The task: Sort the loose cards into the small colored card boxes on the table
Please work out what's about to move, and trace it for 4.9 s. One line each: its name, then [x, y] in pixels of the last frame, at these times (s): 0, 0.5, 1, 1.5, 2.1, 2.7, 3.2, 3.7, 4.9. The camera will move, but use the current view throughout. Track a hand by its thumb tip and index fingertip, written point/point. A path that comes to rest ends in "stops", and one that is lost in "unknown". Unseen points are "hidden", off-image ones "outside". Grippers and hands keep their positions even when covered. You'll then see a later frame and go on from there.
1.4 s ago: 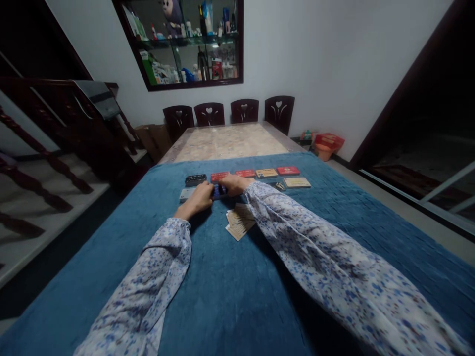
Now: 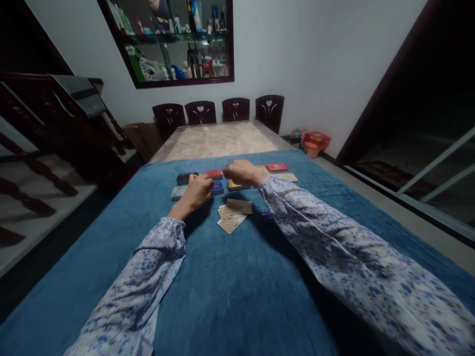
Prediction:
blue card: [266, 214] [266, 214] [266, 214] [275, 216] [278, 214] [275, 200] [272, 201] [271, 201] [268, 202]
left hand: [211, 185]/[213, 191] [224, 193]/[232, 194] [254, 208]/[256, 212] [270, 227]/[265, 225] [267, 216]/[268, 222] [261, 202]/[263, 209] [256, 202]/[265, 199] [257, 205]/[267, 200] [257, 209]/[260, 203]
right hand: [231, 175]/[226, 179] [259, 184]/[249, 188] [275, 200]/[269, 201] [281, 212]/[275, 212] [281, 217]/[275, 214] [280, 205]/[270, 199] [280, 205]/[270, 195] [280, 207]/[267, 192] [273, 211]/[264, 195]

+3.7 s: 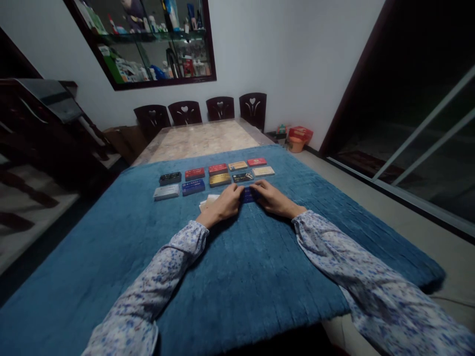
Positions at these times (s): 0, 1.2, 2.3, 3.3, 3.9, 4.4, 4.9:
blue card: [248, 195] [245, 195] [198, 182] [189, 185] stops
left hand: [237, 200]/[246, 194] [237, 203]/[240, 197] [193, 194]/[198, 184] [184, 196]/[191, 189] stops
right hand: [258, 200]/[246, 187] [252, 204]/[243, 189] [210, 191]/[204, 181] [202, 192]/[197, 184] stops

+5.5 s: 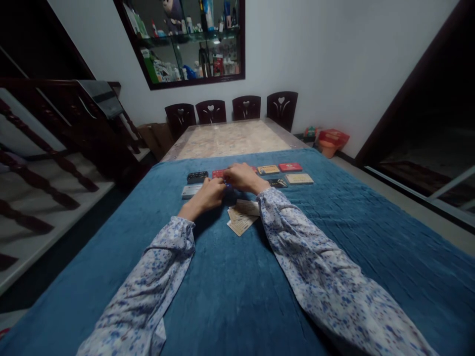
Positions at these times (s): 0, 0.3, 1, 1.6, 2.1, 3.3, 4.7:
black card with beige back: [248, 207] [248, 207] [248, 207] [250, 207] [249, 205] [252, 198] [254, 197]
left hand: [221, 194]/[228, 195] [231, 200]/[236, 201] [239, 212]/[240, 216] [240, 214]/[236, 221] [236, 208]/[241, 212] [239, 206]/[246, 207] [249, 204]/[255, 197]
right hand: [227, 179]/[226, 181] [239, 185]/[236, 187] [257, 215]/[255, 209] [259, 214]/[258, 214] [260, 204]/[256, 206] [263, 197]/[262, 198] [262, 201]/[256, 197]

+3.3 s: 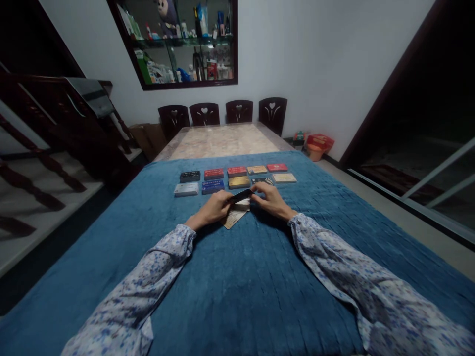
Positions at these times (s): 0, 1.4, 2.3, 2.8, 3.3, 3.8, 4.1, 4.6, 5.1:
black card with beige back: [241, 196] [244, 195] [250, 198] [256, 196] [262, 185] [263, 177] stops
left hand: [229, 203]/[236, 204] [238, 201]/[244, 194] [238, 205]/[246, 195] [246, 203]/[252, 192] [254, 194]/[256, 186] [251, 186]/[257, 183] [250, 186]/[255, 183] [251, 186]/[255, 184] [250, 187]/[255, 186]
right hand: [251, 195]/[250, 195] [250, 199]/[245, 195] [259, 207]/[250, 193] [264, 206]/[257, 195] [272, 192]/[266, 187] [273, 184]/[265, 182] stops

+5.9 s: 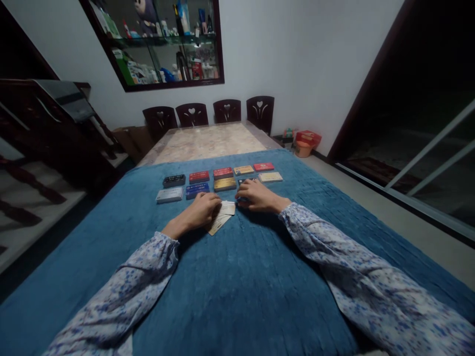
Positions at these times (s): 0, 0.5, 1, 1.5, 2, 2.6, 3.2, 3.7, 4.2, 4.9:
black card with beige back: [226, 208] [226, 208] [227, 207] [228, 204] [225, 211] [229, 208] [231, 209] [234, 209] [232, 198] [230, 196]
left hand: [216, 211]/[221, 212] [211, 216]/[214, 220] [215, 220]/[219, 224] [226, 221]/[233, 225] [211, 212]/[227, 205] [222, 215]/[223, 218] [225, 214]/[223, 220] [225, 210]/[229, 213] [220, 200]/[229, 199] [219, 202]/[230, 193]
right hand: [239, 205]/[235, 201] [234, 213]/[232, 210] [239, 205]/[233, 207] [235, 209]/[231, 210] [231, 218]/[230, 214] [241, 218]/[237, 211] [245, 213]/[240, 215] [248, 207]/[239, 211] [244, 195]/[236, 197] [243, 197]/[234, 193]

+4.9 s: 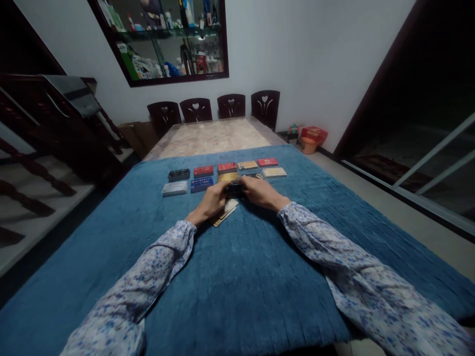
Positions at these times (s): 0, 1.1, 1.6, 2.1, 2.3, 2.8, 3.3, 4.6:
black card with beige back: [233, 190] [233, 190] [236, 190] [243, 186] [248, 181] [251, 174] stops
left hand: [223, 195]/[233, 187] [226, 199]/[233, 187] [230, 200]/[234, 192] [235, 195]/[239, 186] [239, 189]/[242, 181] [242, 183]/[245, 177] [241, 183]/[246, 178] [240, 183]/[248, 182]
right hand: [246, 191]/[238, 187] [243, 197]/[236, 187] [246, 198]/[242, 193] [256, 191]/[250, 188] [259, 186]/[253, 184] [263, 179]/[256, 178] stops

